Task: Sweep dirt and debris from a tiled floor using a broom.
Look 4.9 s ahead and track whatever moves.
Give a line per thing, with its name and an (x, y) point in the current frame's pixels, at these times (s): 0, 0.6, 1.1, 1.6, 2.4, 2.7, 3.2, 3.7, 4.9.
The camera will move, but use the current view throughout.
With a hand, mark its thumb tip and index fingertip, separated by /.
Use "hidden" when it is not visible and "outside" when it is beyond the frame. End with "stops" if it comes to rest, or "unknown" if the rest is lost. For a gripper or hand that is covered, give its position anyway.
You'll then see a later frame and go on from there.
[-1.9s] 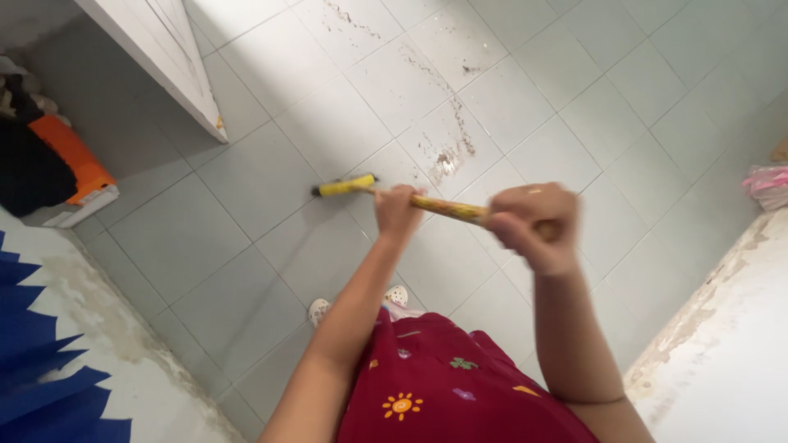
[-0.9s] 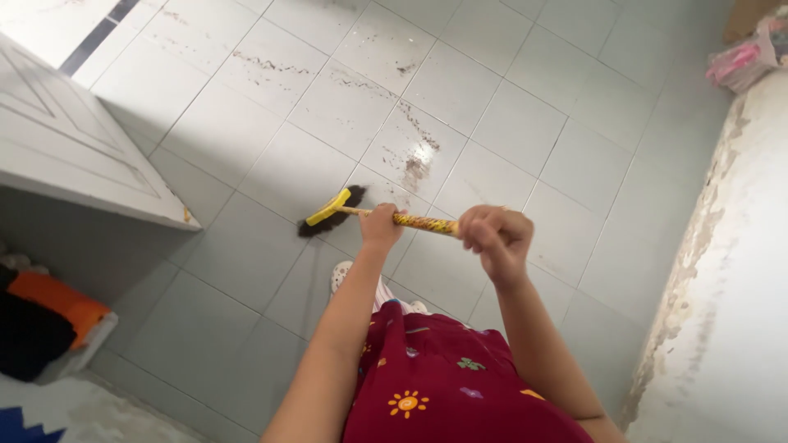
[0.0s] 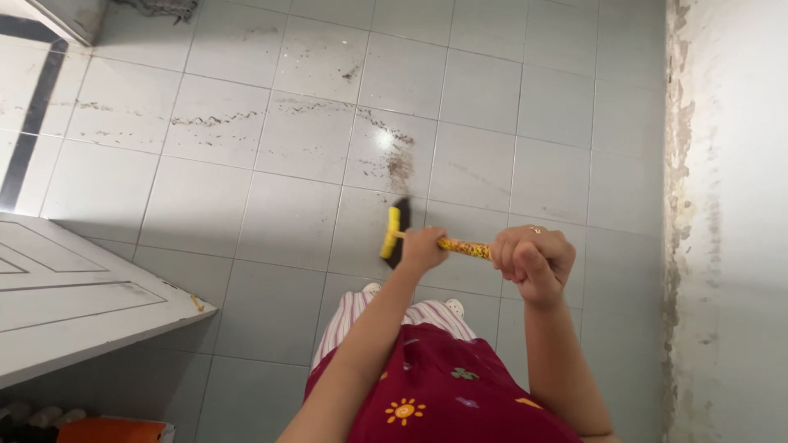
yellow broom with leopard-print handle: (448, 245) (486, 240) (470, 248) (447, 239) (457, 242) (434, 236) (530, 237) (447, 213) (449, 211)
left hand: (445, 251)/(444, 241) (473, 245)/(472, 236) (465, 255)/(468, 246) (434, 242)/(437, 234) (448, 246)/(448, 240) (423, 242)/(424, 234) (520, 249)/(519, 241) (438, 226)/(439, 215) (442, 225)/(443, 219)
right hand: (527, 243)/(528, 274) (703, 249)/(683, 291) (543, 238)/(546, 275) (616, 242)/(609, 272) (554, 228)/(554, 262) (548, 240)/(545, 263) (663, 239)/(651, 244) (566, 191)/(565, 224) (545, 188)/(547, 223)

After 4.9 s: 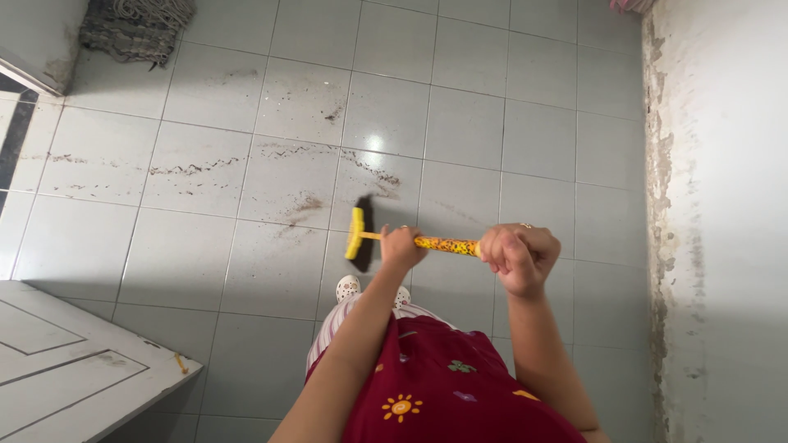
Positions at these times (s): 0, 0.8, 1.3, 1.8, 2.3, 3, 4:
yellow broom with leopard-print handle: (425, 242) (479, 249) (406, 236) (487, 246) (433, 239) (476, 243) (439, 226)
left hand: (424, 249)/(425, 243) (482, 257)/(484, 252) (404, 242)/(404, 231) (483, 252)/(482, 244) (431, 245)/(433, 238) (468, 249)/(467, 244) (429, 230)/(431, 221)
right hand: (510, 233)/(515, 268) (506, 233)/(512, 259) (496, 223)/(503, 255) (642, 241)/(619, 273) (502, 223)/(510, 254) (608, 219)/(596, 246) (630, 224)/(611, 254)

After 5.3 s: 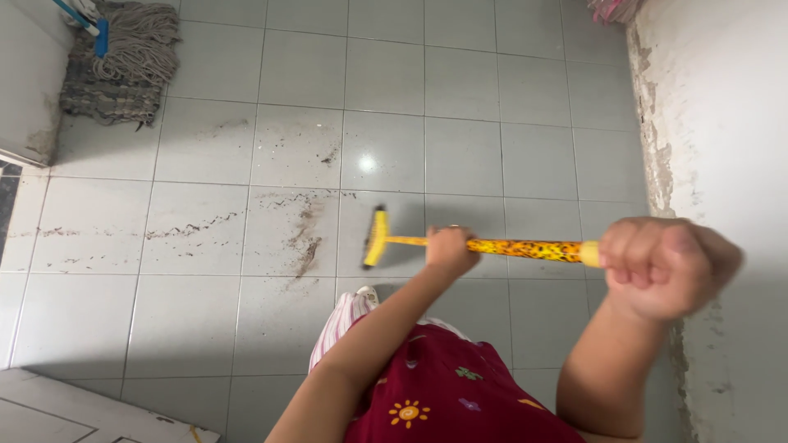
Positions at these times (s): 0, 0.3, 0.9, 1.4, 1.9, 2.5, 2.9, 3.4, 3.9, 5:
yellow broom with leopard-print handle: (480, 246) (485, 245) (415, 235) (496, 248) (440, 243) (500, 242) (460, 248) (440, 242) (471, 230) (516, 221)
left hand: (472, 252)/(476, 241) (495, 255)/(494, 249) (410, 239)/(410, 231) (495, 253)/(496, 244) (434, 248)/(432, 241) (490, 246)/(488, 237) (457, 252)/(457, 244) (434, 248)/(430, 240) (489, 255)/(479, 249) (513, 226)/(510, 218)
right hand: (682, 237)/(664, 278) (502, 231)/(518, 264) (528, 224)/(530, 256) (532, 230)/(531, 254) (535, 218)/(535, 252) (675, 217)/(654, 264) (524, 227)/(528, 261) (585, 215)/(571, 251) (490, 234)/(499, 262) (606, 222)/(596, 231)

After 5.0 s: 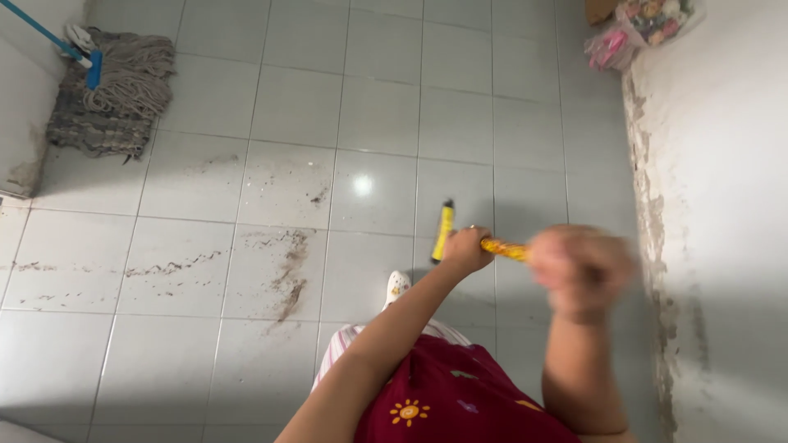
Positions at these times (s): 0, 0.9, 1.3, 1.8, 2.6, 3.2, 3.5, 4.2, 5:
yellow broom with leopard-print handle: (490, 246) (388, 235) (472, 235) (431, 233) (479, 239) (399, 233) (434, 228) (412, 232) (471, 222)
left hand: (492, 251)/(489, 244) (385, 236)/(380, 234) (467, 240)/(468, 231) (430, 232)/(429, 228) (480, 244)/(477, 238) (397, 237)/(392, 233) (434, 235)/(426, 227) (415, 238)/(411, 236) (468, 227)/(464, 226)
right hand: (565, 247)/(555, 256) (500, 207)/(497, 239) (642, 200)/(627, 244) (496, 219)/(504, 250) (555, 221)/(554, 261) (501, 202)/(501, 236) (593, 187)/(581, 229) (467, 194)/(472, 229) (534, 177)/(528, 214)

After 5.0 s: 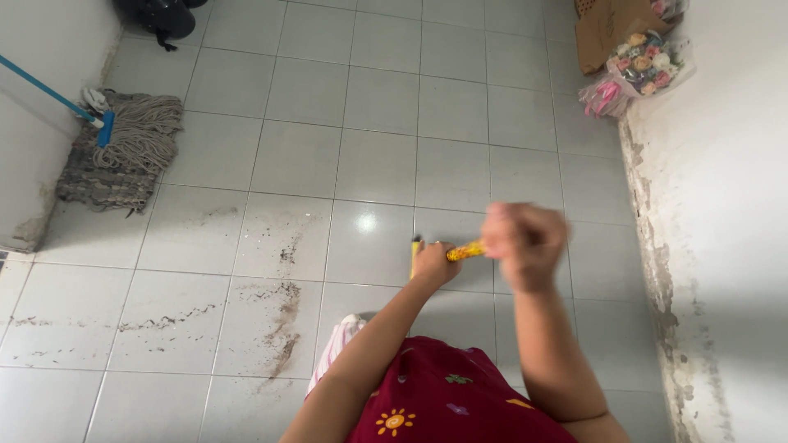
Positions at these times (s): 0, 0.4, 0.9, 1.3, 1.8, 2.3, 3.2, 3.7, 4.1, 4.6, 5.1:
yellow broom with leopard-print handle: (456, 253) (416, 261) (427, 249) (439, 245) (370, 254) (397, 234) (424, 237) (445, 196) (457, 202) (417, 240) (468, 198)
left hand: (458, 258)/(454, 257) (421, 260)/(418, 262) (427, 249)/(424, 244) (454, 232)/(448, 237) (377, 243)/(375, 248) (390, 226)/(385, 220) (409, 231)/(405, 234) (427, 195)/(422, 191) (447, 191)/(443, 192) (396, 229)/(398, 239) (457, 189)/(453, 186)
right hand: (499, 210)/(498, 245) (486, 223)/(492, 257) (588, 191)/(577, 226) (452, 240)/(460, 266) (431, 197)/(448, 226) (516, 134)/(525, 158) (493, 158)/(509, 178) (572, 57)/(584, 94) (489, 187)/(506, 198) (497, 167)/(509, 188) (522, 166)/(545, 167)

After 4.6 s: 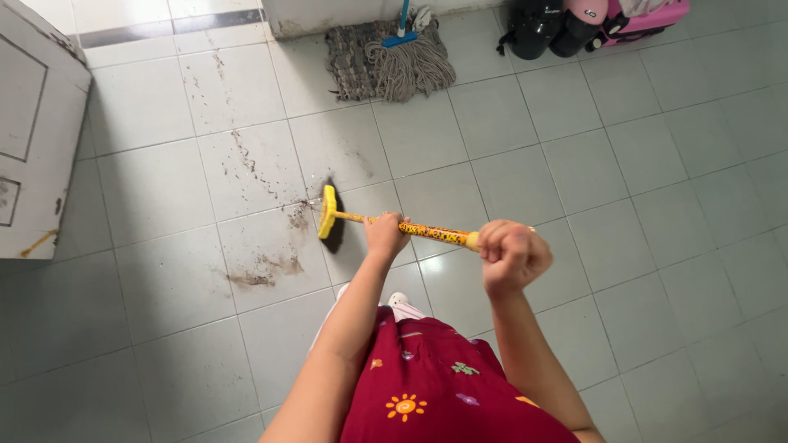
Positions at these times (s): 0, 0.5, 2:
yellow broom with leopard-print handle: (409, 228) (473, 248) (433, 236)
left hand: (409, 222)/(400, 228) (474, 255)/(475, 252) (435, 241)/(433, 238)
right hand: (519, 227)/(505, 257) (535, 230)/(547, 260) (511, 209)/(509, 246)

